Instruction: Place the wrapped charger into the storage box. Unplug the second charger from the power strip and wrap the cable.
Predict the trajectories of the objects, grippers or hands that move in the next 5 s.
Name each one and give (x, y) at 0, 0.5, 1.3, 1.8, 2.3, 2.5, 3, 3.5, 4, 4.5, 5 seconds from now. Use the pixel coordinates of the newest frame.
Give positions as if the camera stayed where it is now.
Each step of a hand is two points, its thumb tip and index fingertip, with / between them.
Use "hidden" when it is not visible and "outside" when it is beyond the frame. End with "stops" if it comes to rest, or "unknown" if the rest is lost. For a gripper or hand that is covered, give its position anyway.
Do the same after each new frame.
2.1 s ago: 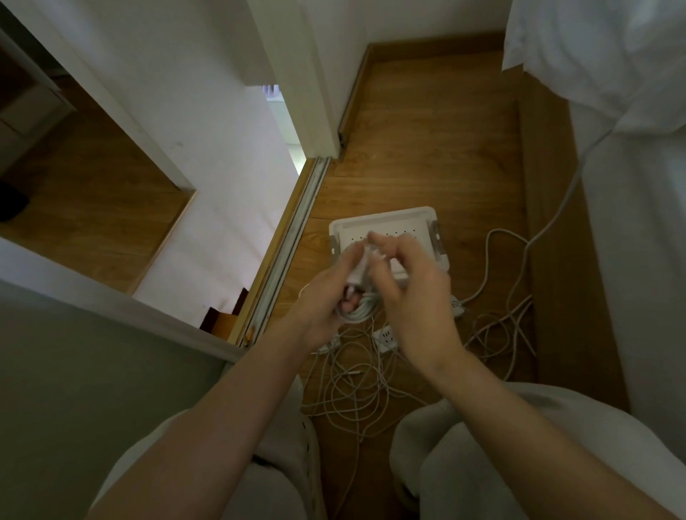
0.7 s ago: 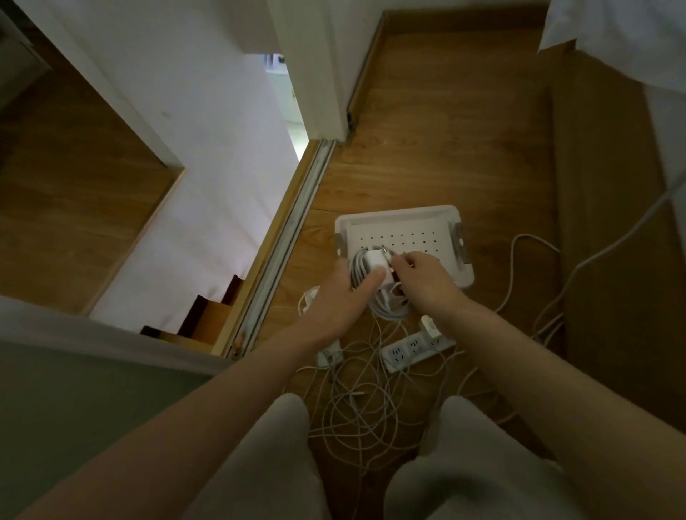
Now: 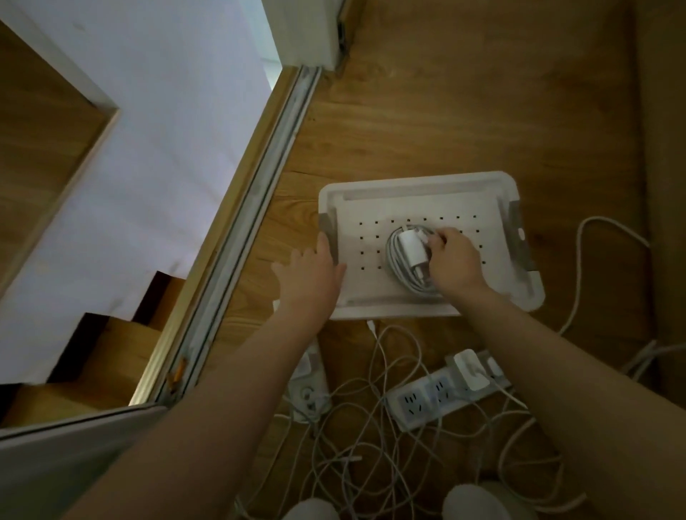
small white charger with coiled cable: (413, 255) (421, 258) (426, 261) (420, 257) (449, 234) (462, 204) (418, 238) (415, 230) stops
white perforated box lid: (424, 244) (424, 244) (424, 244) (424, 244) (461, 238) (476, 209) (317, 169) (276, 219) (303, 214) (315, 214) (283, 249)
white plastic storage box: (427, 257) (427, 257) (427, 257) (427, 257) (427, 257) (427, 257) (427, 257) (450, 245) (480, 223) (484, 221) (476, 213)
left hand: (342, 260)/(320, 232) (315, 272)/(321, 286) (406, 285)/(382, 231) (403, 292)/(394, 249) (390, 326)/(396, 309) (400, 291)/(399, 275) (315, 237)/(300, 233) (304, 262)/(291, 260) (344, 254)/(340, 241) (346, 278)/(348, 271) (236, 326)/(247, 308)
right hand: (434, 233)/(428, 238) (446, 238)/(443, 239) (529, 251)/(542, 217) (427, 253)/(455, 211) (447, 262)/(483, 200) (453, 235)/(498, 171) (411, 266)/(439, 216) (332, 266)/(353, 244) (366, 254)/(375, 238) (374, 262)/(376, 252) (355, 344)/(333, 321)

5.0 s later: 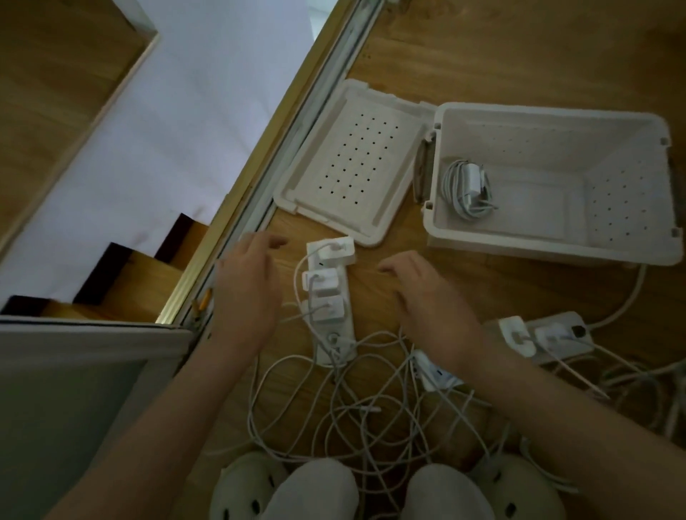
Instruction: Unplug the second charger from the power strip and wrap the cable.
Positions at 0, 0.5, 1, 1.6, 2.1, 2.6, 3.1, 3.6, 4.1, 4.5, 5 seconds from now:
large white charger with cable: (326, 309) (322, 309) (326, 308) (324, 309) (335, 303) (358, 300) (368, 271) hidden hidden hidden hidden
left hand: (274, 253)/(286, 238) (326, 334)/(322, 274) (326, 327)/(321, 258) (327, 328)/(312, 262) (324, 323)/(310, 265) (278, 248)/(286, 230) (409, 302)/(388, 235) unknown
right hand: (395, 293)/(375, 265) (324, 318)/(319, 297) (323, 323)/(323, 302) (314, 323)/(313, 303) (324, 316)/(322, 295) (374, 307)/(355, 291) (369, 285)/(345, 225) unknown

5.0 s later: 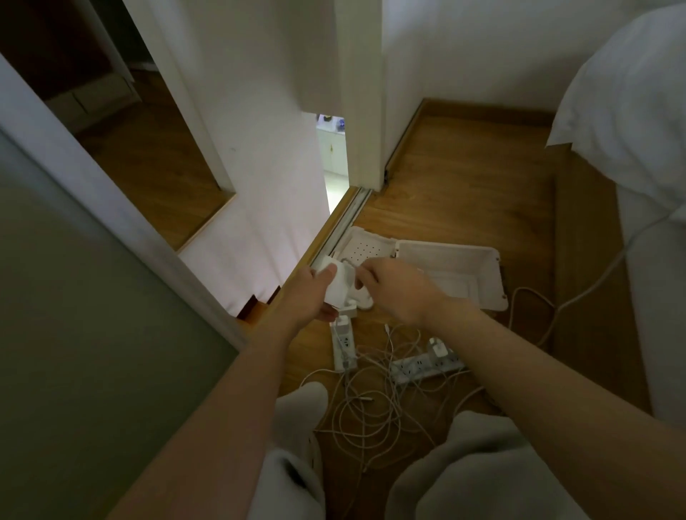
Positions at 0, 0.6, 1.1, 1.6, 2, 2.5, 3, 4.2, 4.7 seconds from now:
large white charger with cable: (338, 282) (358, 256) (358, 326) (356, 295) (351, 261) (366, 279) (367, 316) (371, 253) (368, 266)
left hand: (333, 263)/(326, 272) (350, 240)/(374, 250) (371, 309)/(371, 312) (360, 283)/(354, 280) (337, 252)/(355, 254) (363, 257)/(378, 275) (373, 304)/(368, 300) (354, 243)/(376, 251) (359, 258)/(381, 263)
right hand: (358, 264)/(357, 286) (359, 323)/(372, 350) (386, 310)/(392, 318) (383, 307)/(379, 319) (372, 359)/(351, 336) (395, 340)/(394, 349) (403, 304)/(400, 303) (371, 340)/(370, 352) (392, 342)/(387, 333)

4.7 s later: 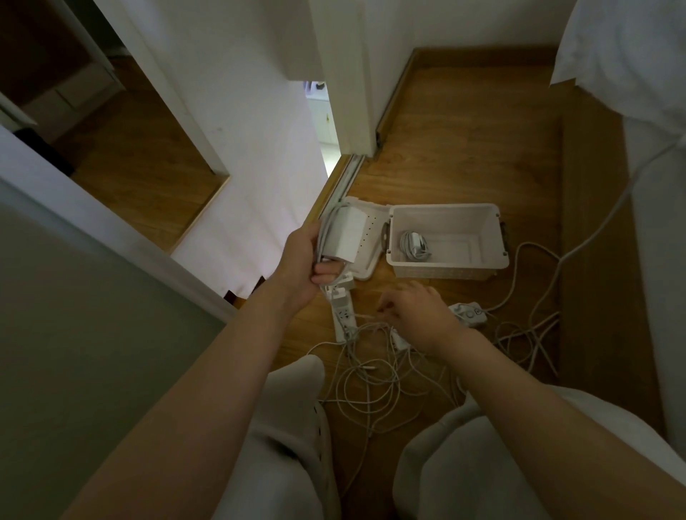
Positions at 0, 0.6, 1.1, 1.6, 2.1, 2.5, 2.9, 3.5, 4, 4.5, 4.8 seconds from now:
large white charger with cable: (343, 234) (335, 219) (312, 211) (317, 230) (365, 231) (364, 241) (361, 293) (362, 261) (376, 243) (376, 267) (388, 259)
left hand: (330, 225)/(355, 228) (323, 212)/(348, 214) (297, 201)/(324, 206) (305, 215)/(317, 217) (353, 221)/(381, 226) (355, 216)/(384, 225) (376, 267)/(380, 273) (361, 239)/(350, 244) (363, 218)/(390, 227) (373, 231)/(389, 247) (370, 231)/(389, 229)
right hand: (376, 310)/(372, 301) (336, 346)/(344, 289) (405, 328)/(381, 312) (417, 315)/(391, 300) (357, 308)/(353, 324) (364, 307)/(365, 329) (396, 275)/(394, 288) (374, 284)/(367, 282) (362, 304)/(364, 326) (363, 280)/(358, 259) (382, 265)/(378, 252)

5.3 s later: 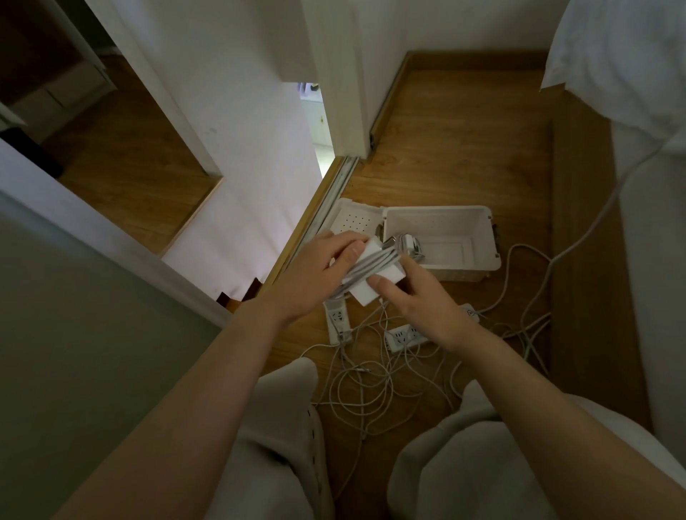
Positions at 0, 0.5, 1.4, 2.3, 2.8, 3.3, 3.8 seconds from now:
large white charger with cable: (373, 271) (370, 275) (346, 270) (364, 264) (350, 298) (343, 267) (342, 250)
left hand: (360, 238)/(375, 238) (375, 246)/(378, 252) (355, 249)/(339, 253) (362, 228)/(384, 243) (372, 275)/(358, 277) (351, 238)/(335, 244) (323, 223)/(345, 235)
right hand: (366, 275)/(363, 263) (363, 293)/(353, 277) (358, 303)/(345, 301) (375, 296)/(386, 317) (395, 269)/(403, 280) (366, 289)/(359, 281) (347, 307)/(340, 306)

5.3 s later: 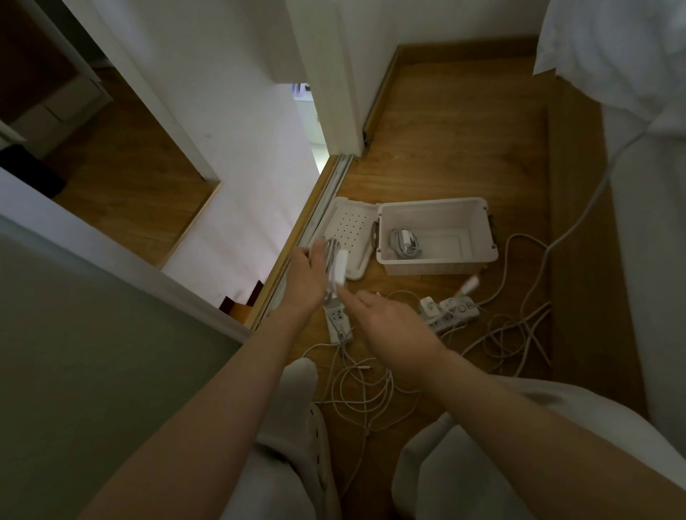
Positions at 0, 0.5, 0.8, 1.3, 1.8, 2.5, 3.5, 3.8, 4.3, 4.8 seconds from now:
large white charger with cable: (336, 267) (336, 251) (325, 242) (342, 245) (356, 262) (377, 265) (376, 257) (381, 261) (358, 268) (368, 262)
left hand: (319, 235)/(319, 249) (322, 220)/(345, 231) (317, 225)/(331, 230) (324, 221)/(353, 225) (345, 234)/(375, 247) (388, 255)/(372, 254) (366, 261)/(370, 232) (362, 259)/(367, 234) (338, 271)/(348, 249) (368, 242)/(362, 240)
right hand: (352, 313)/(326, 273) (355, 297)/(335, 269) (367, 277)/(354, 284) (386, 261)/(373, 265) (368, 268)/(361, 276) (381, 273)/(374, 269) (389, 247)/(380, 250) (379, 250)/(376, 253) (355, 266)/(359, 258) (371, 263)/(366, 245)

